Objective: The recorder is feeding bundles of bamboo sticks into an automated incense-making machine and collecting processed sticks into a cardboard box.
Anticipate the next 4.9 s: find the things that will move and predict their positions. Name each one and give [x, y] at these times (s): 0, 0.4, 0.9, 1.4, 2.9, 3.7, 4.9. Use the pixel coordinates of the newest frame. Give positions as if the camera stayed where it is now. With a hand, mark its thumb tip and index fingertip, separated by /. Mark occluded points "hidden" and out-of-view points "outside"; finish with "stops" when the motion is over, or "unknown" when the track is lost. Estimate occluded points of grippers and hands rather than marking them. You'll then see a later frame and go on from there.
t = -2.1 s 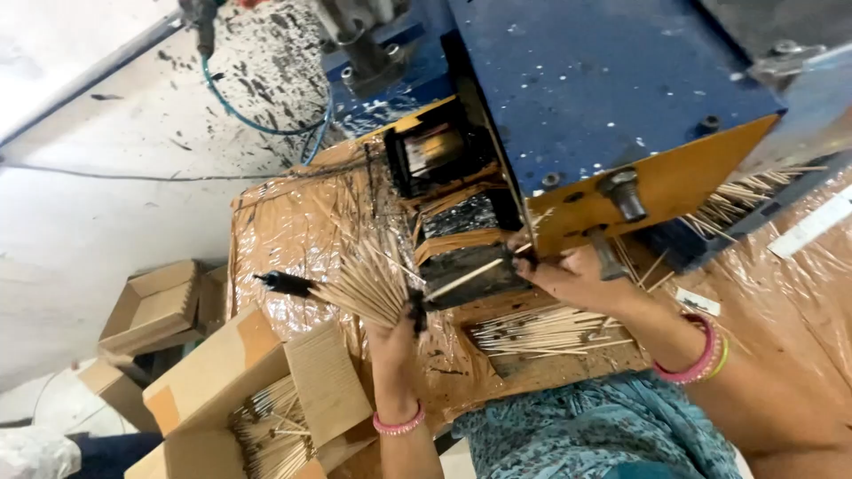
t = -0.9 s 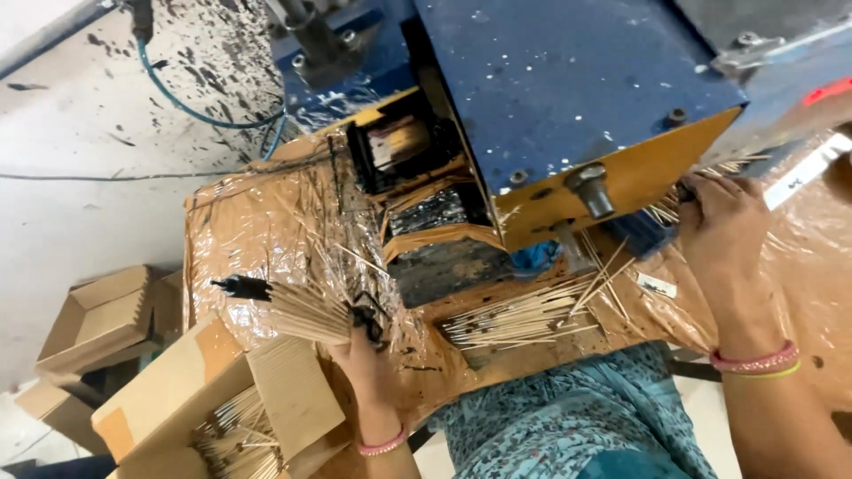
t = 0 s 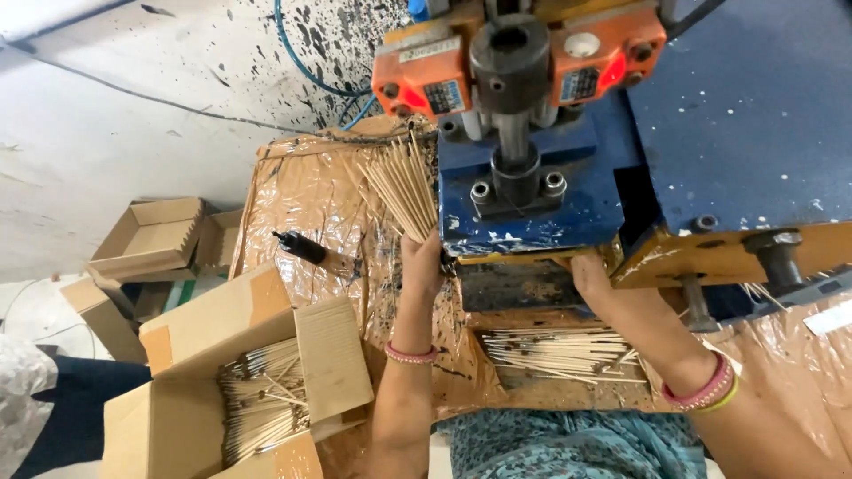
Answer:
bundle of bamboo sticks: [405, 193] [379, 254] [460, 322] [397, 194] [398, 187] [351, 303] [406, 204]
single bamboo stick: [514, 274] [519, 253] hidden hidden hidden hidden hidden
left hand: [442, 225]/[445, 224] [430, 255]/[429, 246] [465, 345]/[471, 329] [436, 228]/[433, 228] [435, 226]/[437, 223] [392, 317]/[399, 323] [440, 237]/[443, 239]
right hand: [595, 261]/[577, 228] [621, 260]/[614, 248] [586, 340]/[579, 314] [611, 218]/[593, 203] [548, 227]/[543, 215] [799, 299]/[794, 288] [604, 255]/[588, 245]

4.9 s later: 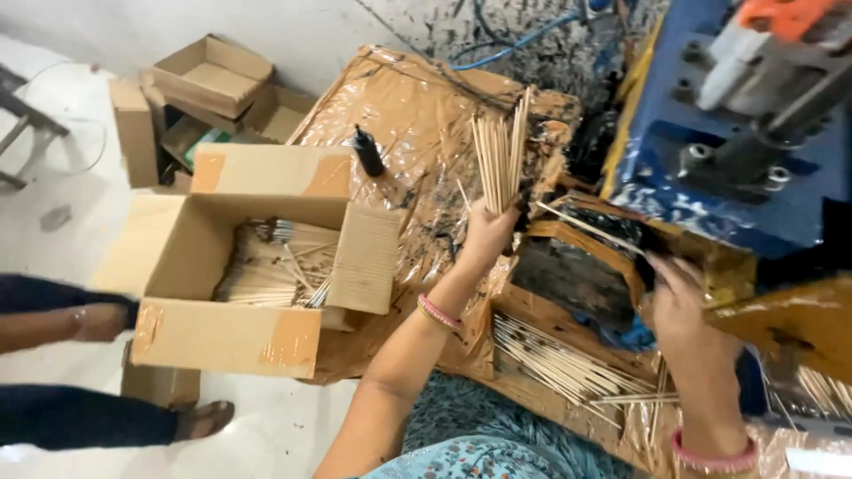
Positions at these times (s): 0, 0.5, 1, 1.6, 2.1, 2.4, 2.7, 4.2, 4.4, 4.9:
bundle of bamboo sticks: [498, 162] [533, 309] [481, 144] [448, 237] [523, 298] [467, 147] [489, 145] [453, 179] [460, 198] [449, 154]
single bamboo stick: hidden [589, 324] [558, 213] [596, 239] hidden hidden hidden hidden hidden hidden
single bamboo stick: hidden hidden hidden hidden [554, 317] [543, 211] [532, 204] hidden hidden hidden
single bamboo stick: hidden hidden hidden hidden hidden hidden hidden [533, 248] [529, 263] [537, 215]
left hand: [514, 207]/[516, 209] [511, 330]/[498, 321] [502, 194]/[506, 189] [464, 256]/[471, 244] [495, 317]/[497, 312] [487, 194]/[494, 190] [504, 192]/[508, 193] [473, 226]/[483, 225] [472, 243]/[478, 234] [475, 198]/[479, 193]
right hand: [671, 280]/[657, 267] [617, 353]/[631, 309] [622, 244]/[609, 226] [679, 301]/[680, 299] [600, 332]/[601, 309] [605, 241]/[592, 228] [626, 260]/[622, 236] [611, 288]/[600, 266] [609, 303]/[597, 282] [612, 251]/[601, 235]

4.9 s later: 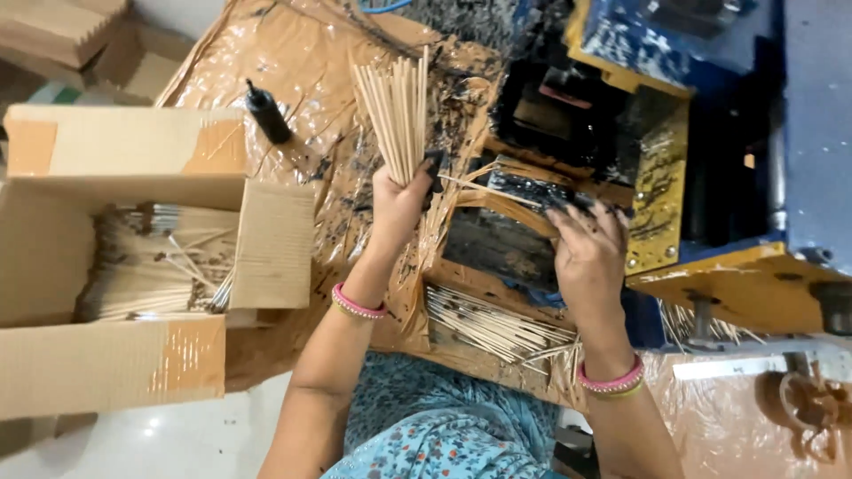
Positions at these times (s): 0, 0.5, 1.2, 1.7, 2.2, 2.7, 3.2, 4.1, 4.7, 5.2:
bundle of bamboo sticks: [397, 120] [403, 118] [383, 152] [420, 293] [420, 96] [416, 96] [407, 248] [426, 102] [350, 262] [417, 101]
single bamboo stick: [493, 192] [500, 186] [515, 199] hidden hidden hidden hidden hidden hidden hidden
single bamboo stick: hidden hidden hidden [476, 286] [489, 180] [502, 173] hidden hidden hidden hidden
single bamboo stick: hidden hidden hidden hidden hidden hidden [469, 256] [496, 176] hidden hidden
left hand: [426, 172]/[430, 165] [438, 162]/[443, 164] [416, 186]/[425, 177] [431, 302]/[437, 292] [439, 152]/[439, 160] [438, 152]/[444, 154] [425, 272]/[437, 261] [442, 153]/[443, 159] [385, 272]/[389, 266] [431, 154]/[427, 168]
right hand: [567, 230]/[556, 213] [567, 231]/[558, 199] [595, 238]/[596, 212] [583, 324]/[603, 303] [554, 220]/[537, 198] [568, 215]/[561, 196] [639, 329]/[651, 311] [561, 223]/[561, 207] [657, 341]/[685, 316] [550, 218]/[534, 200]

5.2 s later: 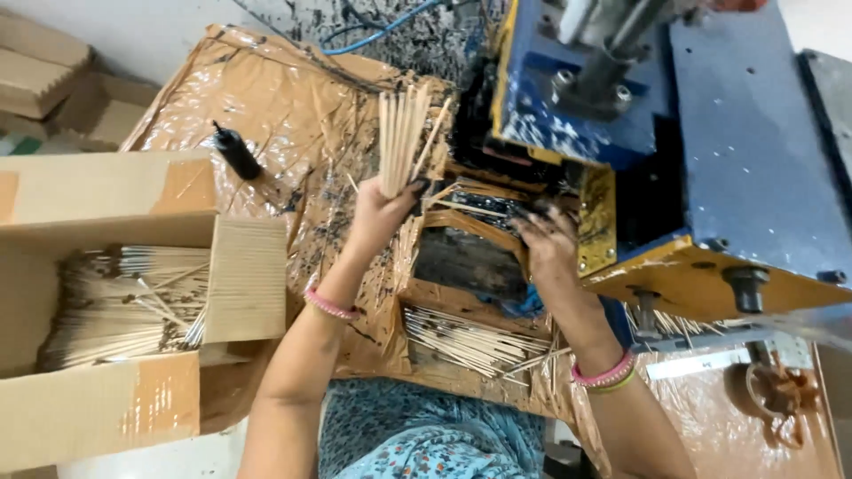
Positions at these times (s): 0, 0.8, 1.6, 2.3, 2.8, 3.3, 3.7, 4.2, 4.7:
bundle of bamboo sticks: [401, 140] [337, 217] [402, 122] [358, 208] [476, 282] [418, 134] [396, 200] [422, 315] [406, 129]
single bamboo stick: hidden hidden [472, 193] [554, 235] hidden hidden hidden hidden hidden
single bamboo stick: hidden hidden hidden hidden [522, 298] [472, 199] [496, 214] hidden hidden
single bamboo stick: hidden hidden hidden hidden hidden hidden hidden [475, 297] [484, 199]
left hand: [416, 187]/[413, 200] [378, 240]/[385, 234] [419, 182]/[422, 181] [392, 240]/[394, 231] [449, 305]/[454, 299] [433, 183]/[432, 193] [410, 222]/[419, 224] [421, 309]/[416, 307] [431, 179]/[430, 187]
right hand: [531, 242]/[515, 226] [661, 317]/[663, 312] [536, 226]/[521, 211] [633, 304]/[634, 316] [535, 309]/[535, 298] [547, 250]/[537, 227] [568, 248]/[561, 233] [567, 328]/[568, 304] [541, 231]/[529, 210]

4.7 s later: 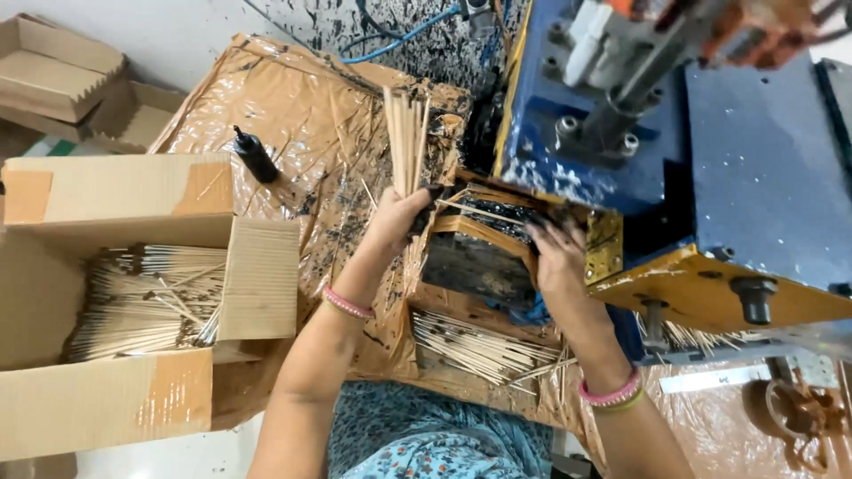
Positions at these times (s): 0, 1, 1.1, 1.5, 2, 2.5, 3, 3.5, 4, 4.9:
bundle of bamboo sticks: [406, 144] [425, 283] [481, 312] [405, 143] [400, 164] [367, 316] [390, 150] [421, 138] [365, 250] [346, 312]
single bamboo stick: hidden [479, 289] [526, 325] [476, 212] [484, 203] hidden hidden hidden hidden hidden
single bamboo stick: hidden hidden hidden hidden hidden [423, 286] [470, 213] [488, 205] [503, 332] hidden
left hand: [431, 192]/[430, 200] [438, 305]/[442, 305] [466, 328]/[463, 325] [425, 197]/[430, 200] [422, 199]/[424, 209] [390, 319]/[392, 332] [417, 199]/[419, 205] [442, 185]/[443, 197] [391, 283]/[394, 290] [368, 301]/[372, 299]
right hand: [541, 245]/[529, 224] [614, 345]/[623, 334] [559, 333]/[563, 323] [540, 241]/[524, 227] [553, 243]/[545, 226] [622, 346]/[635, 331] [529, 239]/[515, 230] [544, 233]/[535, 213] [547, 357]/[547, 335] [541, 356]/[541, 335]

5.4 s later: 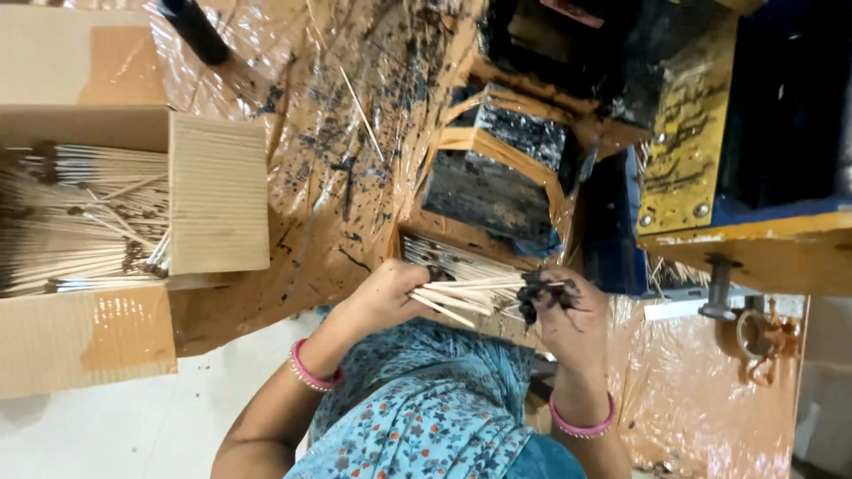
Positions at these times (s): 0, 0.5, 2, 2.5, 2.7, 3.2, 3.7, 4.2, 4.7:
bundle of bamboo sticks: [453, 298] [397, 2] [406, 124] [392, 4] outside [345, 160] [403, 3] outside [305, 132]
single bamboo stick: [479, 282] [488, 110] hidden hidden hidden hidden hidden hidden hidden
single bamboo stick: hidden hidden [483, 183] [453, 98] [492, 98] hidden hidden hidden hidden
single bamboo stick: hidden hidden hidden hidden hidden hidden [488, 114] [499, 100] hidden
left hand: [433, 301]/[416, 297] [414, 82]/[417, 96] [399, 165]/[404, 176] [422, 75]/[419, 87] [429, 67]/[428, 83] [381, 190]/[383, 200] [411, 89]/[421, 89] [436, 61]/[439, 69] [354, 176]/[361, 174]
right hand: [533, 296]/[535, 279] [564, 160]/[545, 133] [562, 206]/[566, 192] [548, 175]/[549, 161] [560, 149]/[554, 128] [696, 279]/[721, 266] [570, 157]/[556, 137] [562, 146]/[555, 118] [692, 285]/[717, 274]

